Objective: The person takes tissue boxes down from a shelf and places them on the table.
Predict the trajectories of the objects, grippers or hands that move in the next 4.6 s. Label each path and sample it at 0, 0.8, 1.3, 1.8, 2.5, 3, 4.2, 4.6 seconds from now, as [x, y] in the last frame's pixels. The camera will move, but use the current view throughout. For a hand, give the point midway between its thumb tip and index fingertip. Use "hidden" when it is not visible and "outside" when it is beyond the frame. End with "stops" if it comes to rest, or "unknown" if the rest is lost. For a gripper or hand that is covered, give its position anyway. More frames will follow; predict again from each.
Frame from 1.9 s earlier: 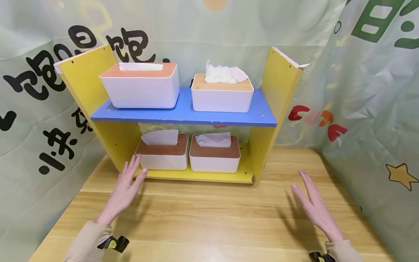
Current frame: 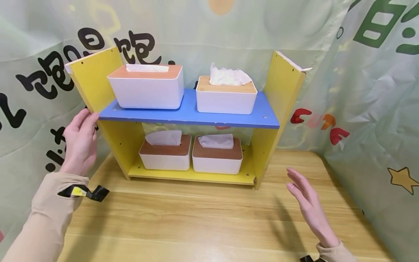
left hand: [94, 109] [104, 104] [102, 107] stops
right hand: [292, 177] [277, 160] [268, 139] [263, 106] [257, 85] [250, 84] [240, 86] [247, 83]

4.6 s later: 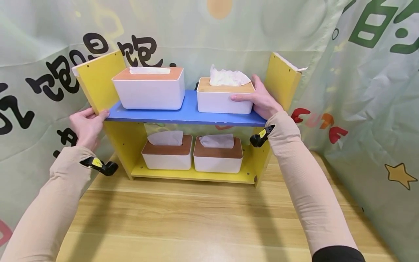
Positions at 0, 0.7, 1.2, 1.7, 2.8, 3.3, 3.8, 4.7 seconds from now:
right hand: [246, 84] [249, 83] [248, 82] [248, 83] [242, 87] [235, 89] [236, 86] [242, 86]

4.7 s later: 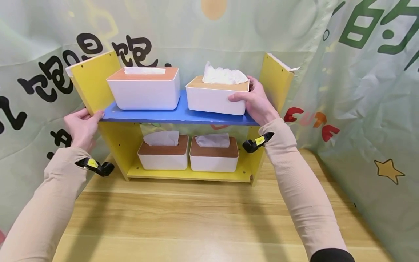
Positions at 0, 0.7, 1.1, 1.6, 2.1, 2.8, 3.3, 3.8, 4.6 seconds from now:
white tissue box with light bamboo lid: [217, 94] [221, 95] [226, 100] [237, 113] [246, 135] [260, 155] [272, 167] [280, 176] [298, 188]
right hand: [236, 86] [241, 88] [248, 92] [260, 106] [270, 128] [284, 152] [296, 165] [303, 176] [321, 187]

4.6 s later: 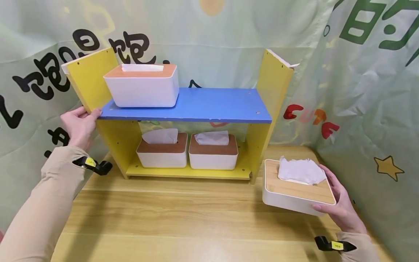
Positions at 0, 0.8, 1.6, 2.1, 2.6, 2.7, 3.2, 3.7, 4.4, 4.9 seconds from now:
white tissue box with light bamboo lid: [297, 186] [294, 179] [289, 173] stops
right hand: [320, 185] [314, 177] [309, 168] [306, 167] [309, 167] [309, 167] [308, 168] [307, 169] [307, 173] [307, 174]

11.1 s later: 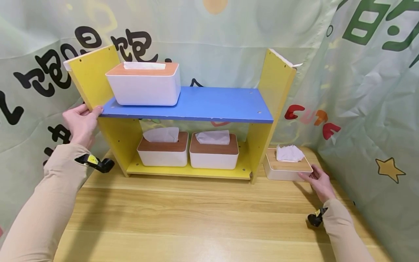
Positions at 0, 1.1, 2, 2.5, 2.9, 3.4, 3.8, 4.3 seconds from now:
right hand: [311, 169] [318, 163] [322, 147] [327, 138] [318, 134] [285, 132] [262, 125] [241, 110]

